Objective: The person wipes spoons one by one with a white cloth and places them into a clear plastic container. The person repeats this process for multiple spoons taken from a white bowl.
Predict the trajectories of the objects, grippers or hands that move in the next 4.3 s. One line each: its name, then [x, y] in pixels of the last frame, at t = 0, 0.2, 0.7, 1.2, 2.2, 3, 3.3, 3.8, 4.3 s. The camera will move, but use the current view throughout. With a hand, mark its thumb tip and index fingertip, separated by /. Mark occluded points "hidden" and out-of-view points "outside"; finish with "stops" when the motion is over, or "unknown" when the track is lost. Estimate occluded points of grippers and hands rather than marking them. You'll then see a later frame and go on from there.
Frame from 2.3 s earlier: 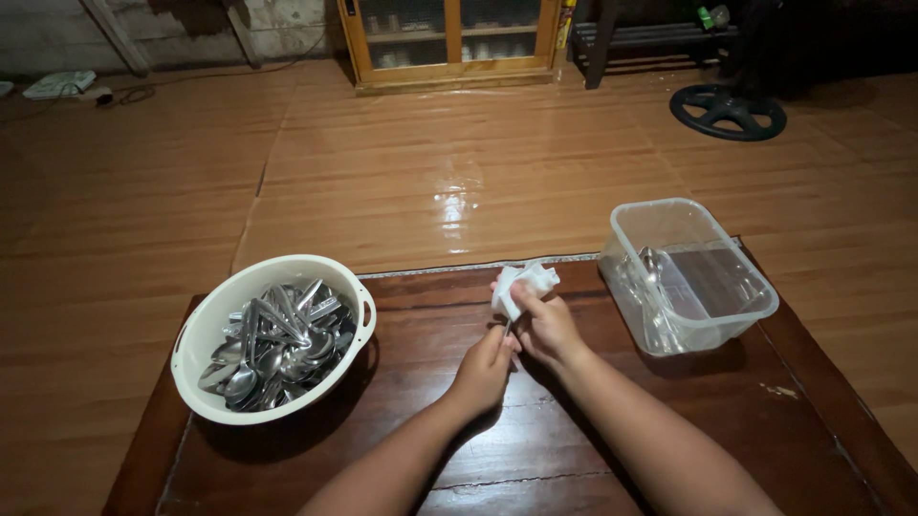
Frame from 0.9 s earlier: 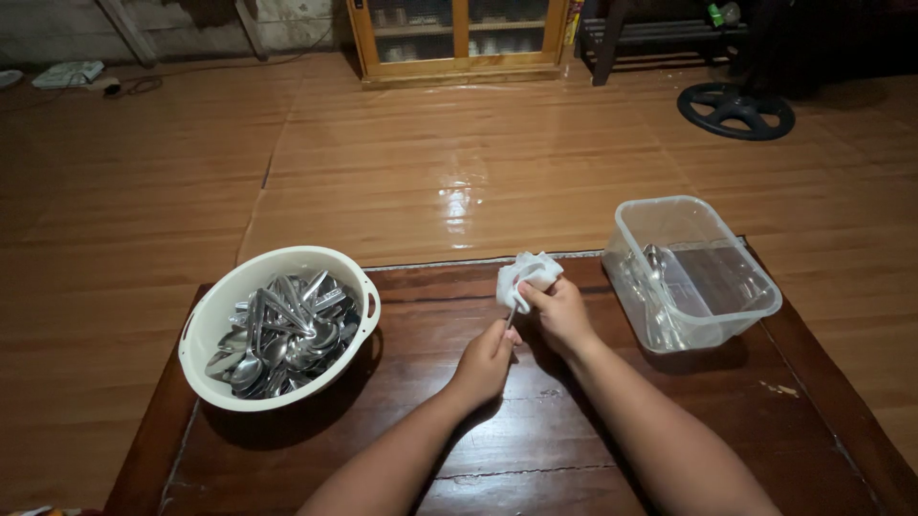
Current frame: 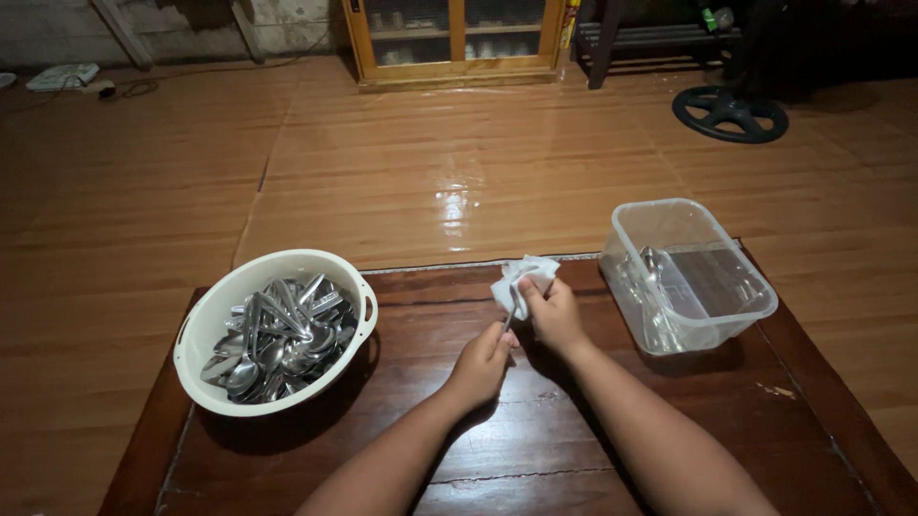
white cloth: [522, 281] [507, 289] [523, 294] [509, 298] [699, 202] [657, 253] [630, 178] [310, 285] [304, 312]
metal spoon: [509, 320] [503, 325] [513, 302] [492, 294] [688, 215] [650, 280] hidden hidden hidden
left hand: [510, 338]/[518, 348] [508, 334]/[517, 344] [506, 334]/[517, 345] [492, 325]/[505, 334] [580, 358]/[578, 343] [628, 286]/[620, 270] [494, 285]/[495, 263] [217, 326]/[232, 317] [243, 328]/[256, 330]
right hand: [518, 279]/[519, 288] [501, 290]/[506, 305] [534, 270]/[519, 292] [509, 292]/[513, 313] [686, 224]/[688, 206] [669, 272]/[678, 267] [637, 203]/[639, 193] [329, 289]/[321, 289] [319, 329]/[313, 322]

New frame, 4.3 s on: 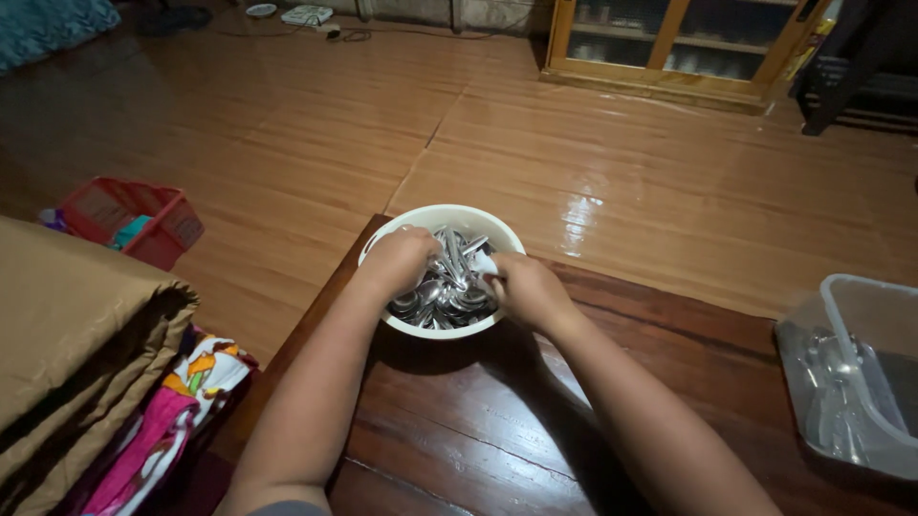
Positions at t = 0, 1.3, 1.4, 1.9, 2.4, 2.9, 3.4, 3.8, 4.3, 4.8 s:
white cloth: [483, 264] [510, 263] [525, 265] [638, 295] [710, 319] [692, 322] [695, 323] [686, 320] [707, 314] [694, 320]
metal spoon: hidden hidden hidden [585, 237] [684, 335] [662, 353] stops
left hand: [427, 258]/[434, 264] [468, 245]/[467, 246] [470, 236]/[467, 239] [546, 266]/[542, 263] [648, 360]/[648, 357] [636, 371]/[635, 365] [639, 367]/[637, 365] [635, 365]/[638, 366] [631, 370]/[633, 358] [636, 371]/[635, 369]
right hand: [491, 284]/[487, 275] [513, 268]/[506, 260] [533, 258]/[522, 256] [668, 275]/[643, 272] [758, 335]/[721, 318] [685, 329]/[690, 320] [693, 326]/[679, 326] [679, 338]/[676, 325] [691, 329]/[688, 312] [673, 331]/[663, 316]

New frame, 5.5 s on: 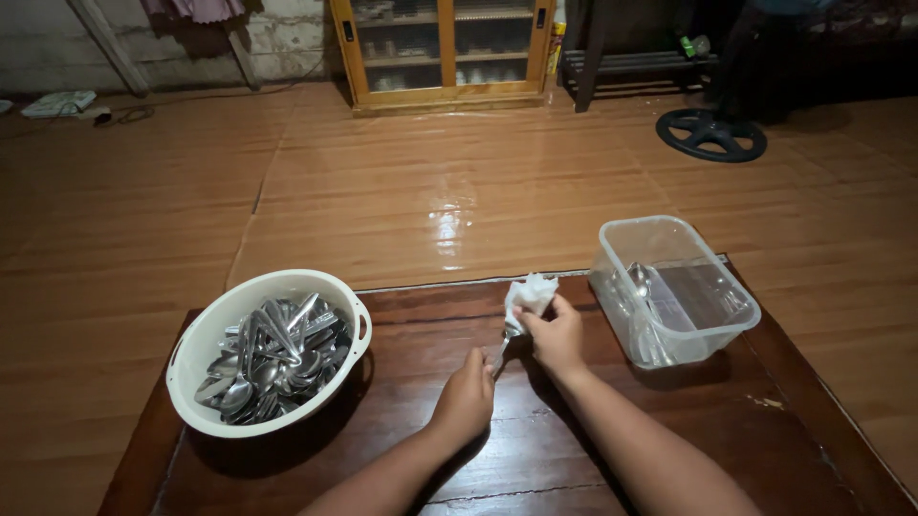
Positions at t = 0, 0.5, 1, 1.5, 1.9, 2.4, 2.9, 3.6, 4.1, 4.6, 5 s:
white cloth: [529, 297] [505, 308] [501, 313] [505, 309] [525, 295] [519, 298] [517, 299] [500, 317] [505, 307] [509, 303] [502, 313]
right hand: [519, 314]/[526, 300] [508, 323]/[505, 313] [507, 319]/[500, 317] [511, 316]/[503, 318] [521, 307]/[519, 310] [517, 312]/[516, 311] [516, 313]/[514, 309] [506, 325]/[501, 326] [509, 320]/[507, 311] [509, 316]/[509, 313] [507, 323]/[506, 322]

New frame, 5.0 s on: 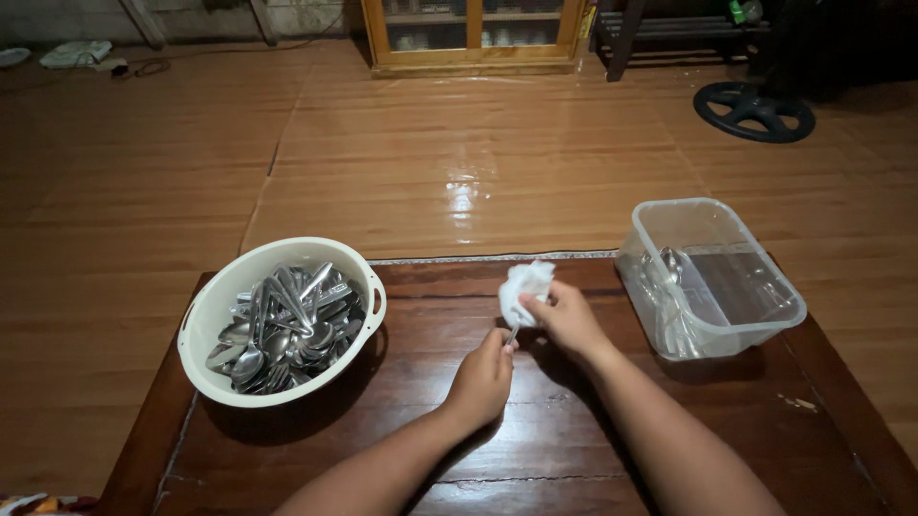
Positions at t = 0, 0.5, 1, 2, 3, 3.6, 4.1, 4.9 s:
white cloth: [524, 290] [525, 291] [527, 288] [522, 293] [546, 271] [551, 267] [535, 275] [535, 274]
right hand: [528, 300]/[526, 299] [528, 301]/[522, 298] [530, 297]/[527, 298] [526, 302]/[521, 299] [540, 287]/[540, 286] [542, 283]/[542, 290] [534, 289]/[530, 300] [531, 291]/[529, 288]

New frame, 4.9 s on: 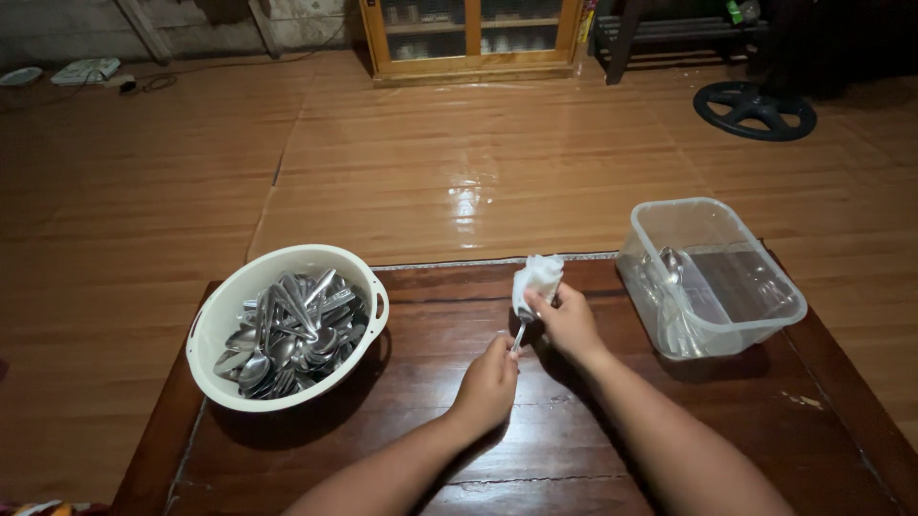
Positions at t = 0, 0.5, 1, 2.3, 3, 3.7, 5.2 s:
right hand: [532, 297]/[531, 294] [533, 302]/[532, 294] [534, 301]/[535, 289] [524, 312]/[519, 300] [528, 317]/[522, 304] [523, 320]/[519, 309] [533, 304]/[534, 301]

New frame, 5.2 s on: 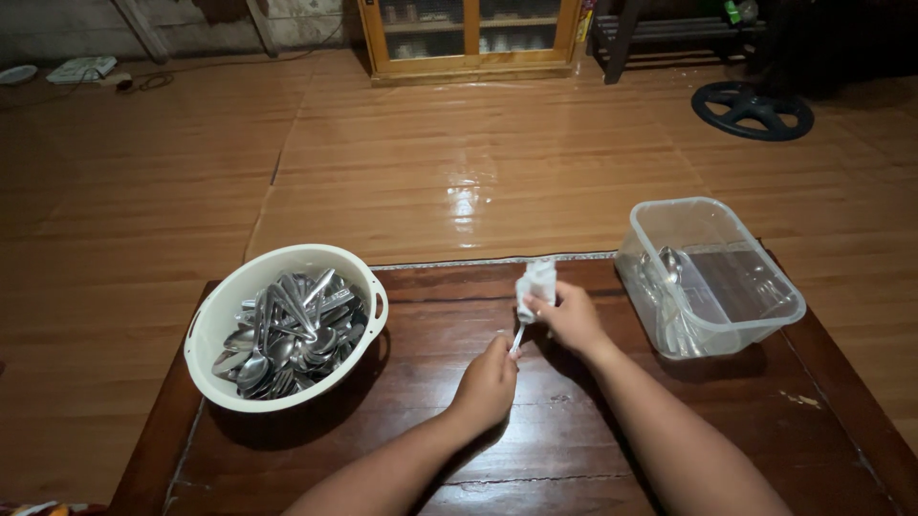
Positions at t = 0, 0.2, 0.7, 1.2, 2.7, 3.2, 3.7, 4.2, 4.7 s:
white cloth: [535, 287] [554, 274] [547, 274] [549, 273] [544, 275] [527, 288] [524, 293] [535, 282] [536, 281]
right hand: [532, 303]/[533, 299] [543, 285]/[541, 292] [538, 287]/[537, 292] [543, 285]/[538, 292] [535, 289]/[531, 306] [526, 299]/[514, 306] [527, 301]/[516, 312] [532, 297]/[528, 306] [531, 297]/[528, 303]

